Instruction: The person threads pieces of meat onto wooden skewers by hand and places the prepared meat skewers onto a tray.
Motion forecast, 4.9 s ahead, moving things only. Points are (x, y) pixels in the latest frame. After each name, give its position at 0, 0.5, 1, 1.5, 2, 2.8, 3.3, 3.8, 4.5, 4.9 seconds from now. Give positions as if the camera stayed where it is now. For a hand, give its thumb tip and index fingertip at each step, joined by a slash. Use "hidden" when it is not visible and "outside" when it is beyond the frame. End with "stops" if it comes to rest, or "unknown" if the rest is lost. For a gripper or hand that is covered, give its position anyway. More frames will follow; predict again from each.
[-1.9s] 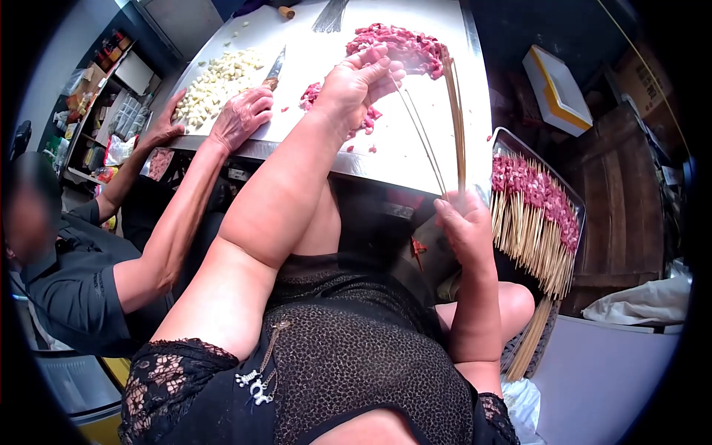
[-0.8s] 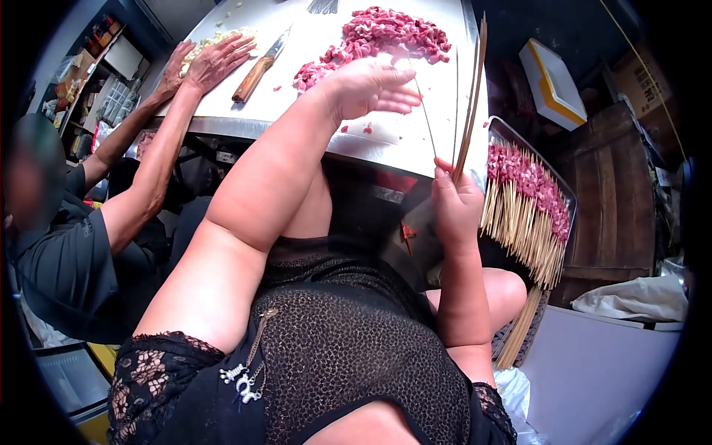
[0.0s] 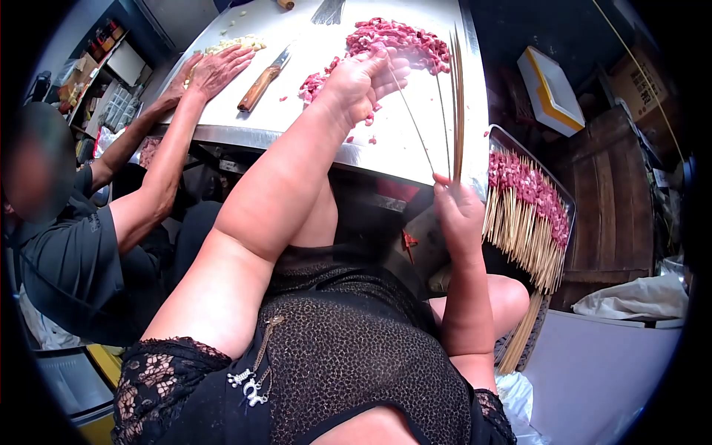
bunch of wooden skewers: (458, 111) (460, 110) (453, 108) (456, 111) (459, 109) (459, 116) (452, 117) (455, 117) (484, 111) (475, 113)
single wooden skewer: (412, 119) (415, 119) (417, 119) (414, 119) (423, 124) (418, 125) (413, 124) (412, 118) (440, 112) (432, 113)
long strip of raw meat: (385, 50) (387, 53) (391, 55) (382, 50) (388, 57) (394, 58) (402, 60) (404, 62) (440, 117) (434, 126)
left hand: (382, 52)/(392, 54) (388, 58)/(400, 60) (390, 60)/(404, 61) (382, 50)/(394, 54) (389, 59)/(401, 66) (387, 57)/(401, 61) (394, 62)/(414, 65) (395, 66)/(412, 67) (421, 85)/(420, 98) (340, 88)/(325, 87)
right hand: (440, 186)/(437, 176) (438, 183)/(435, 174) (435, 177)/(433, 167) (436, 180)/(432, 170) (446, 180)/(444, 170) (436, 179)/(432, 169) (423, 175)/(417, 164) (420, 166)/(412, 156) (446, 160)/(440, 149) (442, 167)/(436, 157)

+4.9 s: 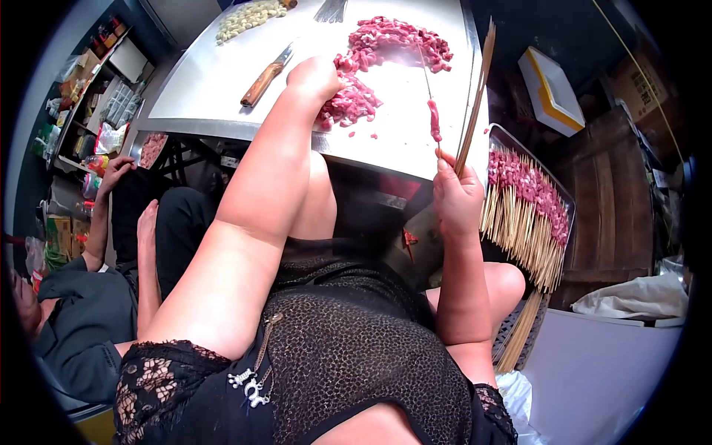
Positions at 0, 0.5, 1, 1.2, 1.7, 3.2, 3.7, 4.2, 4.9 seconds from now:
bunch of wooden skewers: (475, 109) (468, 105) (448, 108) (445, 109) (446, 114) (440, 119) (451, 112) (445, 106) (448, 96)
single wooden skewer: (433, 108) (429, 115) (411, 112) (410, 116) (407, 115) (420, 124) (416, 118) (411, 114) (407, 110)
long strip of raw meat: (435, 121) (432, 127) (418, 132) (416, 134) (409, 125) (426, 136) (423, 135) (417, 132) (409, 126)
piece of raw meat: (339, 73) (377, 50) (384, 48) (388, 56) (403, 63) (398, 66) (390, 55) (387, 58) (395, 66)
left hand: (342, 84)/(328, 83) (379, 53)/(381, 54) (383, 49)/(396, 53) (393, 57)/(399, 57) (408, 63)/(409, 59) (395, 60)/(405, 68) (383, 48)/(395, 55) (376, 49)/(391, 54) (390, 54)/(404, 58)
right hand: (443, 162)/(437, 152) (443, 169)/(439, 159) (433, 171)/(430, 162) (429, 173)/(425, 164) (418, 165)/(411, 156) (442, 175)/(443, 178) (438, 174)/(436, 162) (432, 170)/(428, 160) (422, 167)/(417, 157)

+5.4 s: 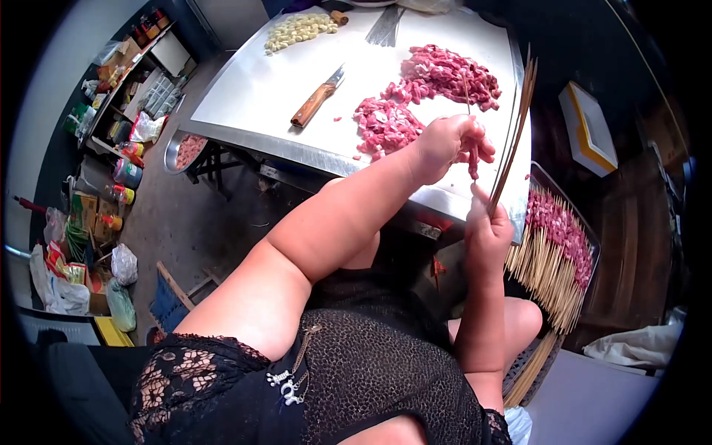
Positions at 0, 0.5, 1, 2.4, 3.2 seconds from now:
bunch of wooden skewers: (513, 142) (553, 159) (506, 155) (517, 156) (544, 160)
single wooden skewer: (472, 139) (515, 141) (471, 154) (477, 151) (504, 145)
long strip of raw meat: (474, 164) (514, 168) (479, 179) (479, 177) (505, 174)
piece of raw meat: (472, 140) (514, 138) (471, 153) (477, 152) (503, 147)
piece of raw meat: hidden hidden (458, 97) (476, 117) (502, 126)
left hand: (475, 127)/(487, 135) (454, 143)/(445, 137) (456, 96)/(466, 98) (473, 113)/(484, 120) (429, 127)/(428, 128)
right hand: (477, 203)/(474, 190) (514, 206)/(510, 192) (487, 215)/(482, 204) (483, 215)/(479, 203) (509, 212)/(504, 200)

